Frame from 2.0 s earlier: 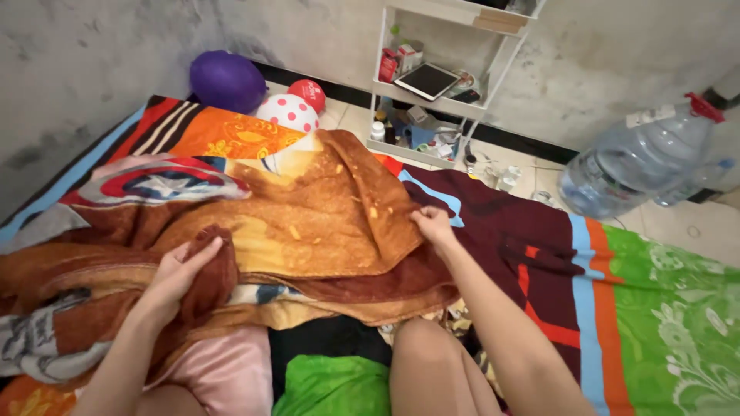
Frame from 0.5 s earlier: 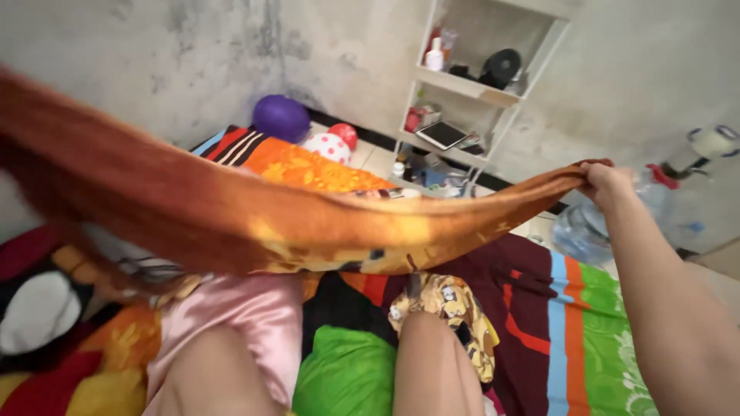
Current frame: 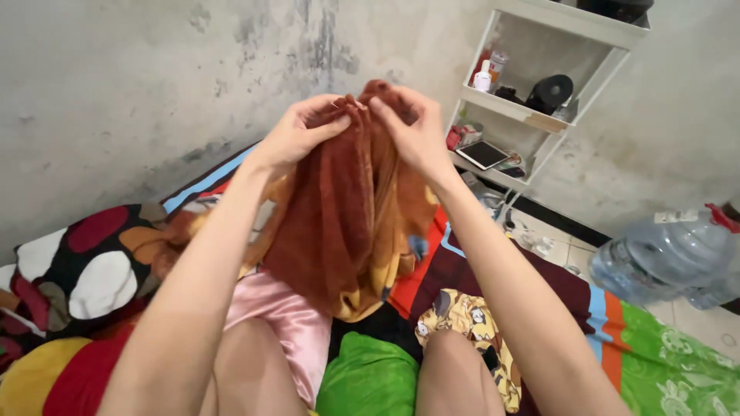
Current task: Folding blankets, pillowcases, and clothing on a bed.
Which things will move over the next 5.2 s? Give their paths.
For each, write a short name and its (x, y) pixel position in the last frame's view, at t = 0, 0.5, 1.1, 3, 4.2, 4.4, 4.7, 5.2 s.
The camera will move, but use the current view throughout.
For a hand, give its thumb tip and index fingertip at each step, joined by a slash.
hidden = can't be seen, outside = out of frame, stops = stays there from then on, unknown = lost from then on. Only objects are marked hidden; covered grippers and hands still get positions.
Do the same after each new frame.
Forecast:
brown Avengers fleece blanket: (347, 208) (329, 213) (332, 193) outside (470, 35) (432, 168) (396, 261) (394, 254)
left hand: (346, 123)/(358, 108) (344, 112)/(329, 82) (312, 75)/(321, 77) outside outside (272, 8)/(286, 40) (315, 142)/(312, 160) (340, 177)/(332, 176)
right hand: (379, 102)/(378, 93) (359, 106)/(346, 95) (401, 239)/(420, 220) outside (701, 34)/(722, 5) (638, 236)/(623, 203) (536, 305)/(520, 290) (476, 265)/(467, 254)

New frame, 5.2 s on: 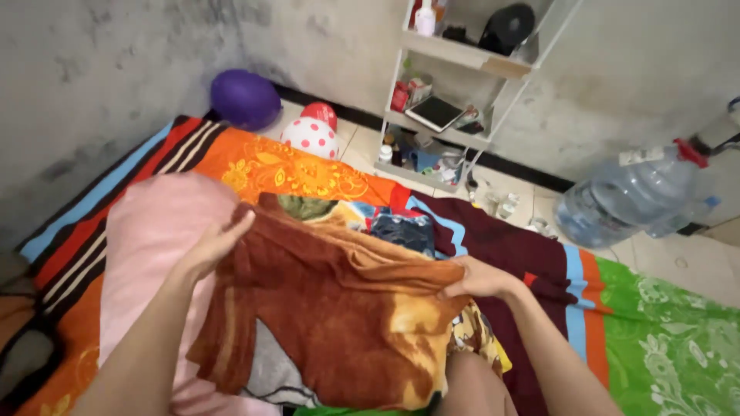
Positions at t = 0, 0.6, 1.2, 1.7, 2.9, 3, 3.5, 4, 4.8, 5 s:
brown Avengers fleece blanket: (341, 300) (340, 303) (331, 333) (342, 302) (260, 198) (112, 214) outside outside stops
left hand: (248, 210)/(241, 202) (231, 251)/(264, 262) (214, 344)/(210, 332) (245, 268)/(243, 268) (128, 204)/(113, 187) outside outside (65, 304)/(12, 285) (363, 245)/(338, 217) (315, 232)/(280, 212)
right hand: (445, 297)/(431, 277) (447, 297)/(420, 300) (439, 380)/(446, 377) (486, 296)/(468, 299) (348, 157)/(346, 159) (220, 143)/(221, 148) (24, 366)/outside (161, 300)/(144, 261) (420, 264)/(418, 234) (385, 252)/(376, 222)

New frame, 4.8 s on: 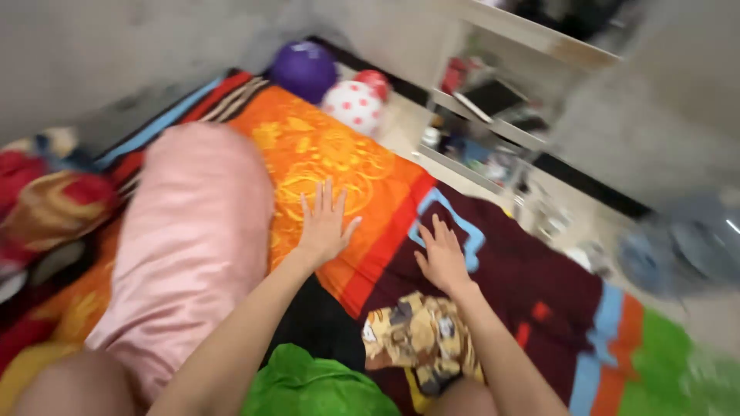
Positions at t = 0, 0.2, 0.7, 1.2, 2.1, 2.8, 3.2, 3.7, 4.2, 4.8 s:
black shorts: (318, 324) (318, 324) (318, 324) (314, 321) (572, 382) outside outside (467, 313) (410, 333) outside
left hand: (358, 220)/(340, 187) (309, 196)/(280, 170) (219, 304)/(179, 296) (255, 309)/(228, 300) (516, 256)/(539, 261) outside outside/(730, 374) (398, 219)/(377, 207) (363, 279)/(352, 270) (712, 329)/(719, 292)
right hand: (418, 254)/(423, 222) (382, 233)/(379, 200) (306, 323)/(278, 294) (321, 298)/(320, 294) (611, 382)/(575, 308) outside outside (509, 304)/(519, 284) (447, 351)/(457, 321) outside

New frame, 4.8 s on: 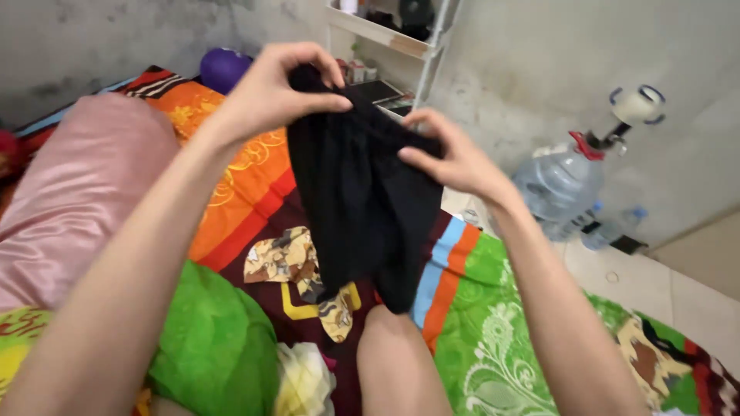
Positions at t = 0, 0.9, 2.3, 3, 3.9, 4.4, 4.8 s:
black shorts: (364, 191) (643, 277) outside hidden hidden hidden hidden
left hand: (346, 111)/(340, 87) (627, 209)/(617, 193) (656, 406)/(637, 374) (287, 217)/(273, 207) outside outside unknown
right hand: (402, 157)/(403, 131) outside outside (433, 282)/(437, 267) outside outside unknown

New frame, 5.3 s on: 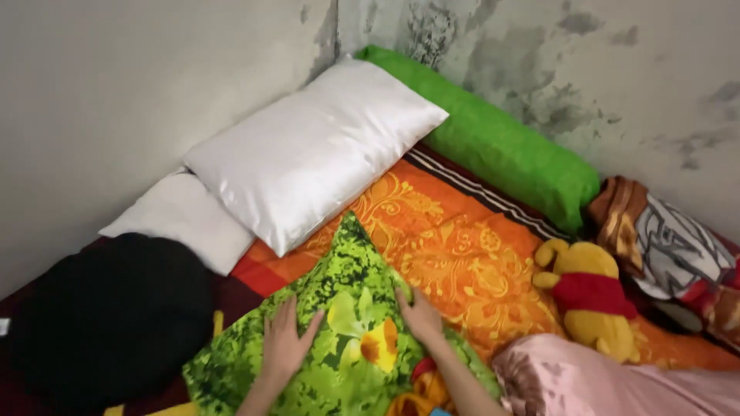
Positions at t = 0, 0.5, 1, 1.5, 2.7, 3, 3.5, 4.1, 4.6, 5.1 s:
large white satin pillow: (318, 150) (318, 150) (318, 150) (318, 150) (278, 300) outside outside outside stops
green leaf-patterned pillow: (341, 335) (307, 382) (339, 363) (299, 113) (310, 172) (169, 307) outside outside outside outside
left hand: (317, 317)/(286, 298) (304, 399)/(256, 376) (263, 333)/(258, 330) (280, 96)/(248, 75) (257, 188)/(236, 188) (13, 319)/outside unknown
right hand: (396, 293)/(413, 287) (410, 351)/(444, 345) (455, 297)/(479, 312) (427, 111)/(404, 126) (373, 226)/(353, 236) (307, 319)/(278, 312) outside outside (334, 391)/(337, 373) outside

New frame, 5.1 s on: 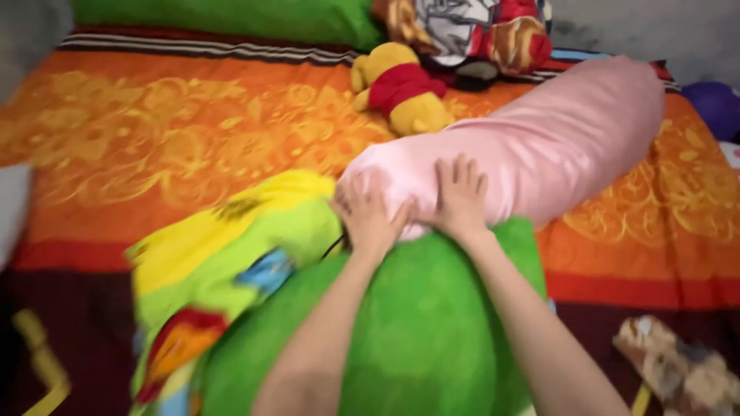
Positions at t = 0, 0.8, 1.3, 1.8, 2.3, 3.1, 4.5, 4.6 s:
plain green pillow: (387, 335) (387, 335) (387, 335) (466, 372) hidden hidden hidden hidden
left hand: (408, 205)/(369, 173) (386, 199)/(366, 176) (390, 237)/(363, 211) outside/(298, 410) unknown
right hand: (413, 216)/(438, 160) (398, 194)/(397, 160) (418, 225)/(418, 181) (486, 255)/(486, 258) unknown

